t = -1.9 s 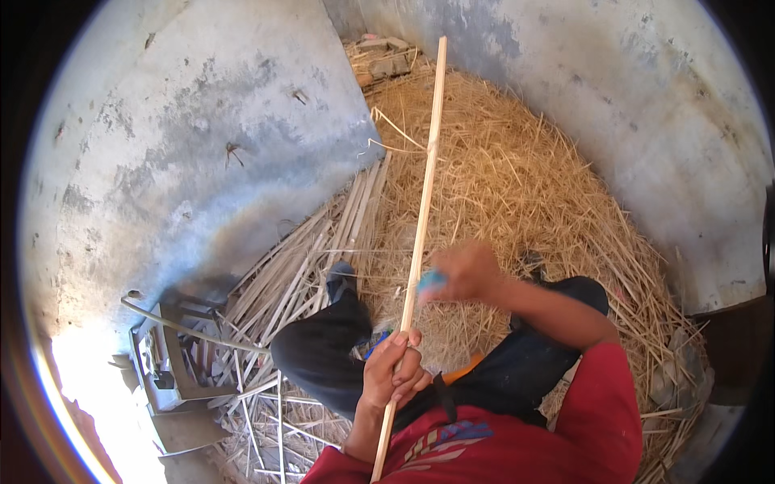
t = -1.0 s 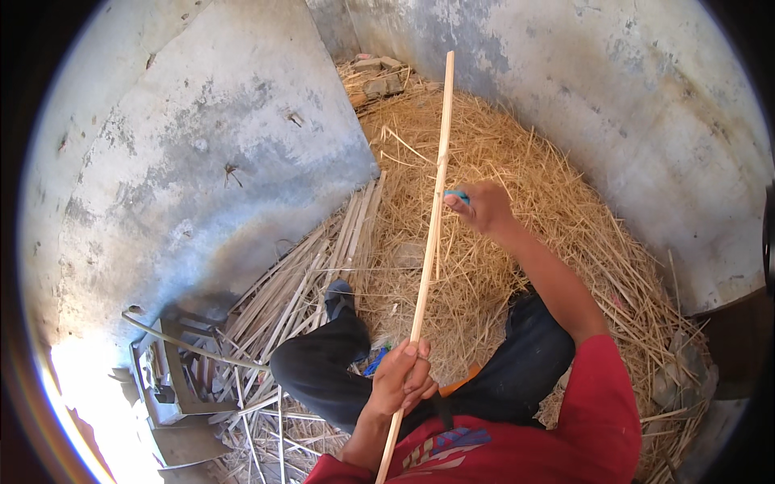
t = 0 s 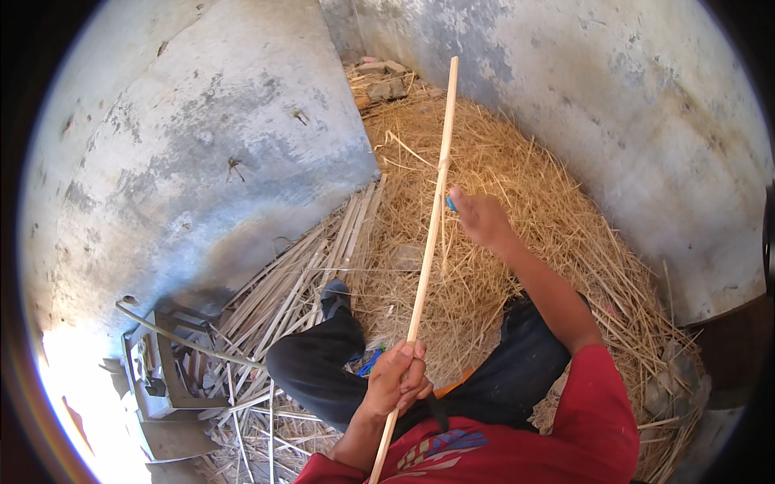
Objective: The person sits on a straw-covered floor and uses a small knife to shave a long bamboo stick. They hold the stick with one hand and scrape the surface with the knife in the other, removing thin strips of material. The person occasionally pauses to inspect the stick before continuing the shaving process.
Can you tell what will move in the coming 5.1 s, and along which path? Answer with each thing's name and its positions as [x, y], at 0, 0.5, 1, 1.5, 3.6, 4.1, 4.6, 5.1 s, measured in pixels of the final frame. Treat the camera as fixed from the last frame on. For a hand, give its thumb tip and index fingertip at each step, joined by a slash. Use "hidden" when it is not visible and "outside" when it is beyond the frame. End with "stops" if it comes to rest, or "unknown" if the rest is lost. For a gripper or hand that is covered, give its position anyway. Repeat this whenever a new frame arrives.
long bamboo stick: [427, 259] [435, 259] [433, 262] [447, 258] [390, 269] [396, 258] [426, 262] [440, 269]
blue utility knife: [453, 204] [462, 196] [472, 209] [480, 183] [514, 203] [428, 289] [439, 287] [471, 208]
left hand: [406, 344]/[422, 355] [411, 346]/[428, 357] [410, 344]/[426, 356] [419, 348]/[435, 361] [381, 348]/[396, 359] [385, 331]/[401, 342] [408, 336]/[422, 349] [416, 345]/[429, 359]
right hand: [454, 192]/[470, 223] [459, 173]/[472, 213] [461, 174]/[478, 216] [472, 186]/[487, 184] [506, 203]/[517, 207] [415, 305]/[428, 285] [422, 305]/[449, 279] [455, 224]/[480, 215]

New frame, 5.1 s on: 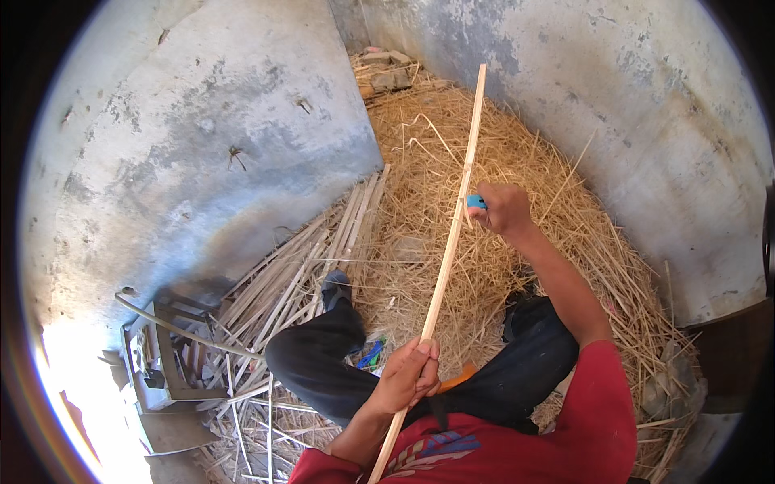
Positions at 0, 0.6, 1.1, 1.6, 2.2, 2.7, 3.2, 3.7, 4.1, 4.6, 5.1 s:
long bamboo stick: [446, 264] [444, 258] [410, 260] [420, 258] [436, 261] [449, 271] [415, 267] [429, 264] [432, 259] [427, 256] [443, 266]
blue utility knife: [477, 202] [484, 204] [436, 297] [434, 268] [458, 229] [488, 179] [439, 256] [456, 218] [453, 241] [445, 255] [480, 180]
left hand: [420, 341]/[433, 356] [424, 339]/[435, 353] [399, 331]/[414, 343] [401, 333]/[410, 347] [414, 343]/[426, 358] [423, 347]/[435, 363] [404, 336]/[418, 346] [417, 340]/[430, 351] [414, 343]/[427, 355] [414, 346]/[425, 355] [425, 353]/[434, 365]
right hand: [461, 218]/[485, 209] [479, 173]/[485, 205] [424, 310]/[444, 287] [422, 282]/[448, 263] [451, 234]/[468, 229] [479, 189]/[494, 198] [419, 283]/[449, 262] [447, 201]/[472, 203] [439, 253]/[467, 240] [429, 268]/[464, 251] [467, 186]/[490, 194]

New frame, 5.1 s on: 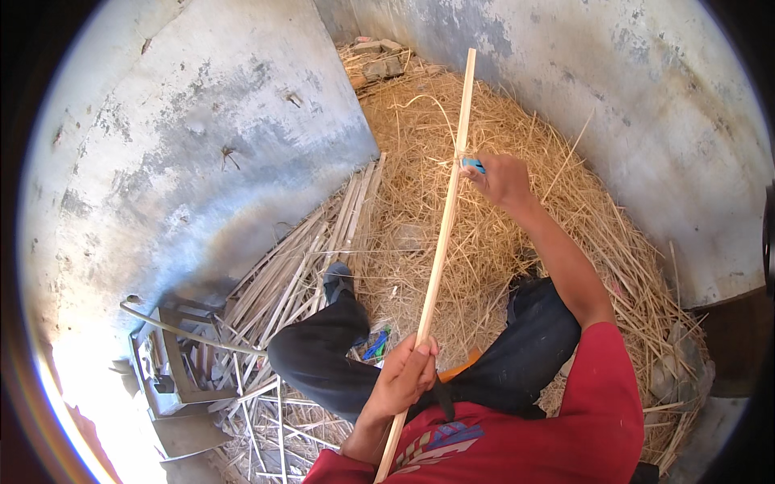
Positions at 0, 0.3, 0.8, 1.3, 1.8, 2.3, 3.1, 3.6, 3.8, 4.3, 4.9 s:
long bamboo stick: [440, 254] [420, 250] [442, 257] [418, 252] [412, 256] [423, 264] [419, 260] [430, 265] [441, 262] [421, 261] [433, 250]
blue utility knife: [475, 165] [439, 263] [475, 173] [432, 266] [425, 303] [444, 208] [436, 255] [456, 200] [469, 176] [433, 274] [450, 241]
left hand: [425, 345]/[435, 356] [411, 338]/[423, 346] [427, 349]/[437, 356] [415, 343]/[427, 338] [415, 352]/[420, 333] [422, 364]/[428, 344] [418, 349]/[427, 343] [429, 359]/[434, 353] [437, 359]/[440, 356] [408, 344]/[424, 347] [429, 350]/[433, 344]
right hand: [461, 171]/[486, 178] [426, 271]/[455, 253] [456, 184]/[482, 190] [419, 277]/[446, 252] [412, 319]/[441, 284] [431, 217]/[461, 213] [424, 261]/[451, 240] [440, 220]/[467, 214] [460, 184]/[481, 185] [420, 280]/[453, 259] [434, 257]/[464, 244]

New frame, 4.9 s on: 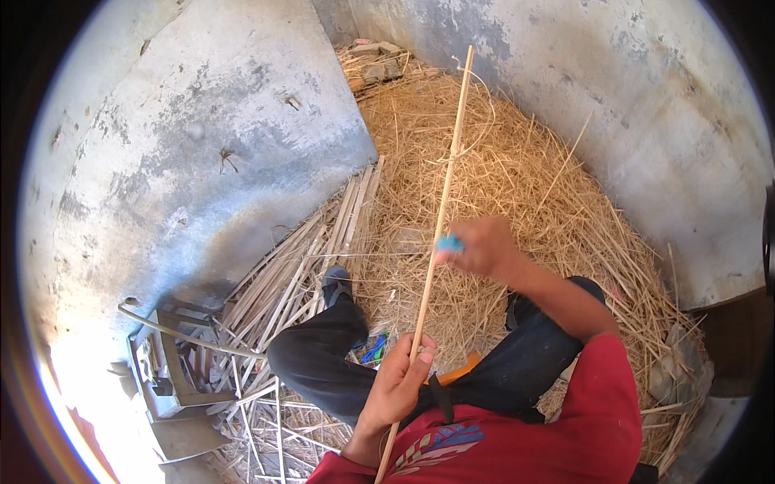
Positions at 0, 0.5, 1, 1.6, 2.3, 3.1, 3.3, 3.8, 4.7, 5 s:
long bamboo stick: [434, 254] [428, 256] [436, 259] [424, 257] [441, 253] [424, 244] [424, 231] [431, 241] [450, 246] [429, 248]
blue utility knife: [451, 244] [443, 253] [469, 228] [440, 278] [472, 183] [445, 239] [433, 291] [448, 258] [483, 162] [460, 216]
left hand: [429, 353]/[433, 347] [435, 357]/[430, 352] [422, 354]/[429, 359] [416, 355]/[415, 359] [433, 371]/[423, 369] [394, 334]/[407, 357] [396, 333]/[409, 357] [403, 337]/[415, 362] [417, 347]/[428, 369] [422, 313]/[436, 327]
right hand: [434, 261]/[464, 247] [431, 260]/[459, 243] [447, 239]/[473, 240] [421, 298]/[454, 269] [455, 200]/[483, 195] [422, 274]/[452, 252] [418, 313]/[449, 279] [426, 280]/[462, 252] [481, 159]/[495, 187] [431, 214]/[449, 229]

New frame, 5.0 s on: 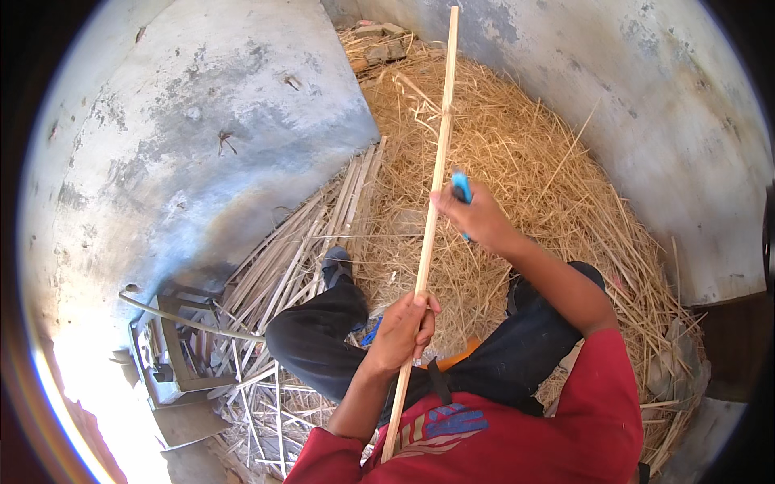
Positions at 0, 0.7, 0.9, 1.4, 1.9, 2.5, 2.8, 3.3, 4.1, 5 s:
long bamboo stick: [430, 230] [444, 233] [471, 202] [399, 191] [419, 210] [413, 196] [409, 196] [414, 202] [421, 216] [414, 219]
blue utility knife: [463, 197] [467, 191] [494, 158] [422, 287] [444, 204] [428, 265] [421, 284] [423, 276] [435, 210] [419, 279]
left hand: [422, 297]/[436, 313] [433, 338]/[442, 339] [429, 368]/[438, 374] [394, 330]/[408, 342] [406, 339]/[419, 352] [412, 348]/[414, 356] [410, 347]/[410, 354] [417, 350]/[412, 356] [396, 351]/[389, 358] [397, 355]/[395, 360]
right hand: [432, 195]/[451, 211] [442, 169]/[455, 192] [471, 134]/[479, 159] [407, 304]/[437, 273] [417, 243]/[453, 228] [409, 282]/[443, 254] [407, 302]/[439, 264] [410, 278]/[442, 252] [410, 248]/[442, 232] [406, 275]/[439, 254]

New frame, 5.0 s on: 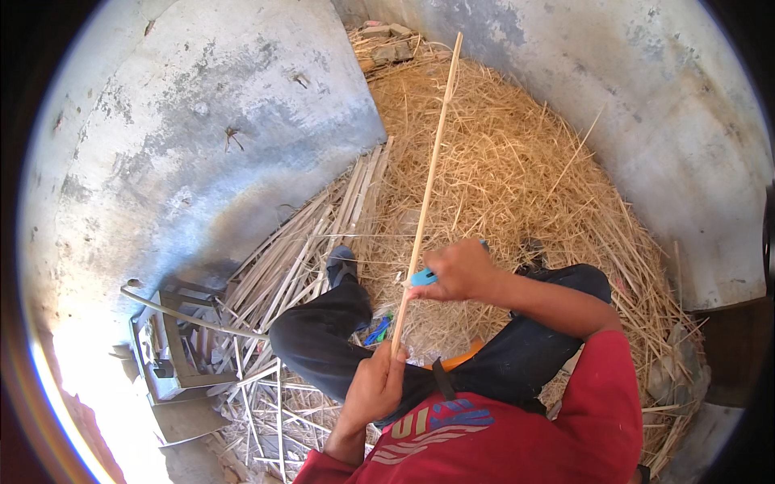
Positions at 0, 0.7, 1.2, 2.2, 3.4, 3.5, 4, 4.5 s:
long bamboo stick: [423, 218] [436, 208] [444, 206] [461, 212] [456, 219] [450, 217] [459, 230] [436, 204]
blue utility knife: [426, 277] [444, 236] [464, 210] [490, 152] [488, 156] [474, 174] [501, 146] [447, 230]
left hand: [404, 353]/[402, 358] [405, 370]/[406, 372] [408, 376]/[413, 383] [414, 388]/[413, 392] [416, 392]/[410, 393] [413, 393]/[407, 393] [409, 404]/[404, 404] [408, 380]/[398, 376]
right hand: [414, 273]/[447, 253] [430, 244]/[459, 226] [441, 229]/[475, 223] [458, 172]/[487, 181] [461, 169]/[491, 177] [453, 183]/[485, 189] [486, 142]/[510, 161] [426, 249]/[464, 228]

